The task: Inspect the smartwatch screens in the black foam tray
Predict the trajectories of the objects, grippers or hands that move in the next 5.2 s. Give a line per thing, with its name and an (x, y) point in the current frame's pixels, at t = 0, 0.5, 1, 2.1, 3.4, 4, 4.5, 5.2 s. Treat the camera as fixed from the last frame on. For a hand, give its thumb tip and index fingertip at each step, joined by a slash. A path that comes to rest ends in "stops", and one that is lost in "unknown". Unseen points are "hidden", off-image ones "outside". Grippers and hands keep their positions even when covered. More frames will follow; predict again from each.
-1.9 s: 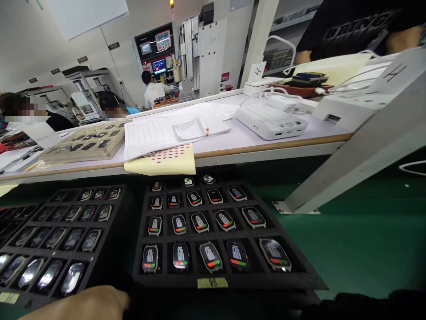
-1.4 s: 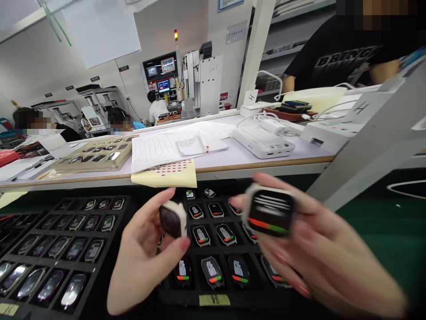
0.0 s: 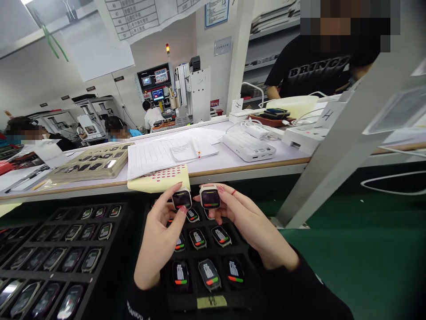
smartwatch with light case: (182, 200) (179, 199) (177, 199) (180, 201) (179, 199) (174, 202) (172, 201) (170, 198)
smartwatch with light case: (210, 197) (209, 197) (206, 197) (206, 198) (205, 198) (206, 198) (215, 194) (222, 189)
left hand: (186, 206)/(179, 184) (187, 206)/(176, 184) (185, 206)/(175, 184) (185, 206)/(179, 186) (184, 206)/(176, 183) (178, 200)/(175, 192) (178, 206)/(170, 187) (174, 203)/(172, 192)
right hand: (216, 186)/(202, 188) (216, 187)/(202, 188) (204, 203)/(197, 186) (207, 197)/(198, 187) (204, 200)/(196, 189) (205, 199)/(197, 188) (214, 199)/(209, 179) (214, 191)/(214, 185)

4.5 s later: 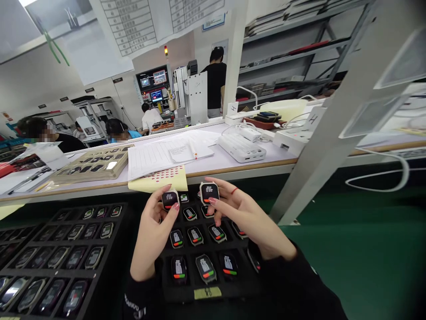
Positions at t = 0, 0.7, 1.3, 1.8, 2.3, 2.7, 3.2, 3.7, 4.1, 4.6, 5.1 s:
smartwatch with light case: (210, 193) (218, 189) hidden hidden hidden (218, 192) stops
smartwatch with light case: (184, 198) (184, 198) (184, 198) (184, 198) (183, 195) (186, 205) (192, 212) (197, 210) (201, 214) (180, 236) (158, 226)
smartwatch with light case: hidden (201, 195) (201, 195) (200, 195) (200, 194) (209, 232) (216, 247) (216, 247) (216, 247) (213, 238) (210, 243)
left hand: (176, 204)/(169, 186) (173, 202)/(170, 192) (183, 191)/(180, 189) (185, 189)/(183, 187) (181, 181)/(181, 181) (178, 195)/(187, 198) (198, 218)/(190, 192) (187, 210)/(199, 196) (194, 218)/(206, 202) (190, 255)/(190, 204) (176, 238)/(171, 195)
right hand: (209, 197)/(204, 179) (211, 190)/(211, 185) (199, 187)/(201, 187) (190, 185)/(192, 182) (196, 185)/(197, 191) (205, 220)/(209, 229) (203, 207)/(193, 208) (202, 215)/(202, 210) (205, 211)/(209, 209) (208, 249)/(200, 230) (214, 254)/(204, 238)

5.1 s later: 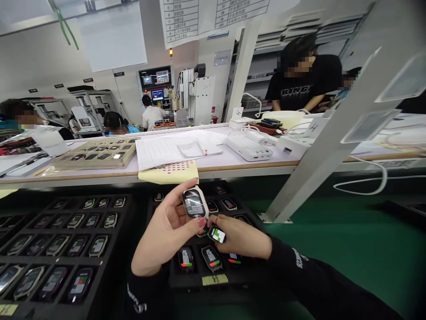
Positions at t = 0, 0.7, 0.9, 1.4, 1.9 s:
smartwatch with light case: (195, 204) (188, 190) (190, 190) (197, 189) (197, 190)
smartwatch with light case: (217, 235) (216, 192) (214, 193) (219, 189) (221, 190)
left hand: (207, 218)/(197, 180) (195, 196)/(186, 176) (194, 192)/(188, 176) (195, 191)/(195, 177) (196, 188)/(195, 180)
right hand: (221, 245)/(211, 230) (208, 193)/(206, 184) (210, 195)/(202, 185) (215, 186)/(205, 185) (214, 186)/(205, 187)

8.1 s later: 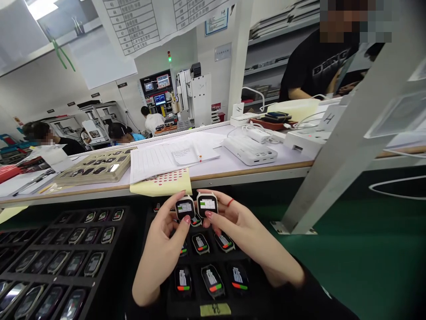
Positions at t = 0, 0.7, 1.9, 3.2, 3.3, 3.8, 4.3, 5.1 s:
smartwatch with light case: (185, 209) (183, 207) (179, 205) (172, 156) (172, 156) (172, 156) (171, 155) (163, 160)
smartwatch with light case: (208, 206) (209, 206) (206, 203) (197, 152) stops
left hand: (190, 215)/(184, 193) (188, 214)/(182, 191) (187, 214)/(175, 190) (180, 163)/(174, 146) (180, 163)/(174, 147) (181, 163)/(173, 147) (181, 162)/(171, 146) (175, 169)/(164, 148)
right hand: (203, 210)/(197, 192) (214, 194)/(200, 195) (214, 193)/(198, 191) (200, 145)/(194, 148) (201, 145)/(193, 148) (195, 159)/(190, 147) stops

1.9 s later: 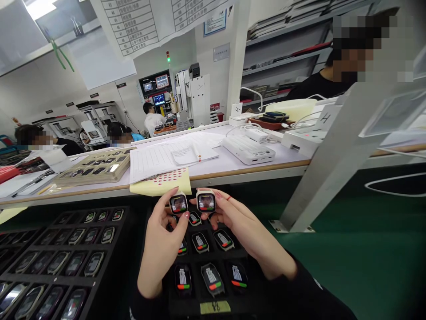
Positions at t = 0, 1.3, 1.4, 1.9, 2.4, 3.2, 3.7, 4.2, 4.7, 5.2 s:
smartwatch with light case: (178, 204) (171, 156) (172, 156) (172, 156) (171, 155) (163, 160) (149, 201) (147, 213) (146, 216) (164, 212)
smartwatch with light case: (206, 202) (196, 152) (197, 152) (195, 151) (195, 151) (196, 151) (193, 189) (201, 196) (203, 220) (212, 229)
left hand: (187, 213)/(175, 190) (180, 162)/(173, 146) (180, 163)/(173, 147) (181, 163)/(172, 147) (180, 162)/(171, 146) (174, 168)/(164, 148) (166, 212)/(147, 181) (161, 225)/(142, 195) (158, 229)/(142, 194) (172, 223)/(158, 191)
right hand: (213, 192)/(197, 191) (200, 145)/(193, 148) (200, 145)/(193, 148) (194, 159)/(190, 147) (194, 161)/(190, 147) (195, 160)/(192, 149) (190, 201)/(182, 180) (200, 204)/(192, 189) (202, 231)/(196, 211) (185, 225)/(184, 202)

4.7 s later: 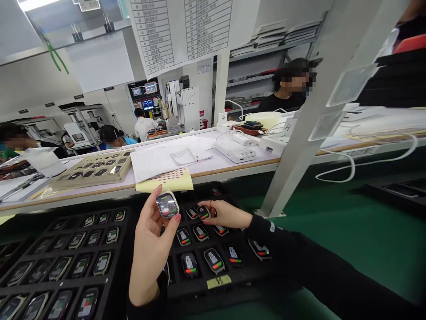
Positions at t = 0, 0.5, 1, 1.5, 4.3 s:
smartwatch with light case: (167, 204) (178, 203) (188, 207) (194, 209) (176, 166)
smartwatch with light case: (204, 212) (218, 213) stops
left hand: (179, 214)/(161, 187) (187, 210)/(170, 186) unknown
right hand: (204, 222)/(197, 206) (199, 210)/(197, 191) (193, 224)/(193, 216) (204, 224)/(207, 221) (233, 282)/(236, 295)

